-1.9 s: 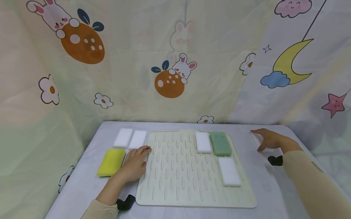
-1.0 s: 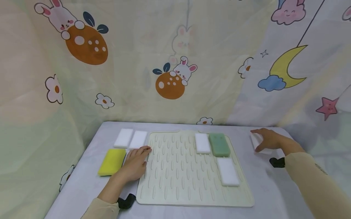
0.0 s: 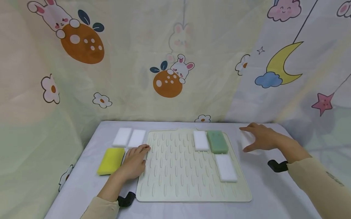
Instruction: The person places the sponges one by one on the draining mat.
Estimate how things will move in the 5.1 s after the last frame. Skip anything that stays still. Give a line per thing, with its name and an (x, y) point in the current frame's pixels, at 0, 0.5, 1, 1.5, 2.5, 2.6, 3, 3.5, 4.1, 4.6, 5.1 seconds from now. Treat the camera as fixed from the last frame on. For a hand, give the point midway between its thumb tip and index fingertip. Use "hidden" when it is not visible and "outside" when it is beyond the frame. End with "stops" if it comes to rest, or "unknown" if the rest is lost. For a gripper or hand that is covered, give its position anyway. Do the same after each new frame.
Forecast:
white sponge: (251, 140) (243, 144) (230, 149) (221, 154) (205, 164) stops
right hand: (243, 141) (233, 145) (223, 149) (214, 154) (199, 164) (198, 164) (198, 166) (198, 167) (197, 166) (200, 163) (205, 153)

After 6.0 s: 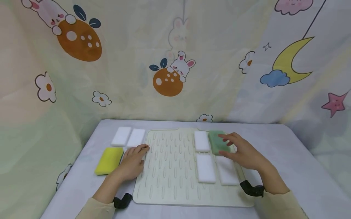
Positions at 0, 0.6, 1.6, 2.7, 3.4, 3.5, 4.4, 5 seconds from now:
white sponge: hidden hidden hidden (131, 163) (133, 162) (134, 161) (152, 152) (161, 146)
left hand: (147, 154) (147, 154) (141, 152) (136, 166) (139, 163) (141, 162) (158, 152) (169, 146)
right hand: (220, 145) (236, 145) (237, 157) stops

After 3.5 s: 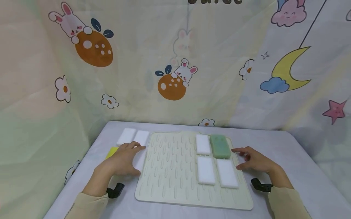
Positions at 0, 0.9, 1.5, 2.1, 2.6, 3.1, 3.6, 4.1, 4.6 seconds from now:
white sponge: (138, 159) (155, 151) (164, 146) (175, 144) (183, 144) (186, 145) stops
left hand: (144, 161) (161, 152) (171, 147) (182, 144) (189, 145) (193, 146) stops

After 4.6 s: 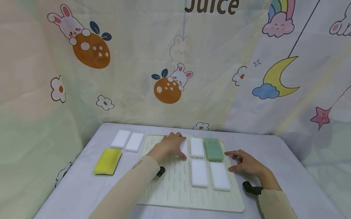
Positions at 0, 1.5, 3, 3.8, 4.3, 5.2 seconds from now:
left hand: (187, 149) (160, 140) (141, 145) stops

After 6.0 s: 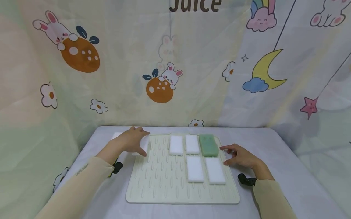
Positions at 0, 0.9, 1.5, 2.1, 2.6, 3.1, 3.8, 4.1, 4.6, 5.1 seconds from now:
white sponge: (143, 144) (158, 154) (166, 161) (175, 166) stops
left hand: (148, 146) (164, 155) (172, 160) (181, 168) (183, 170) (183, 171) (181, 168) (177, 163) (162, 157) (146, 154)

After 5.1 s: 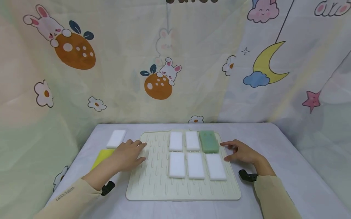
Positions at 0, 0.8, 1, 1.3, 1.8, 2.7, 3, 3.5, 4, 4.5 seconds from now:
yellow scouring sponge: (103, 159) (103, 159) (103, 159) (103, 159) (108, 161) (108, 161) (108, 161) (108, 162) (108, 162) (112, 160)
left hand: (145, 153) (121, 155) (117, 157) (113, 162) (113, 163) (115, 163) (116, 163) (116, 164) (116, 164) (120, 160)

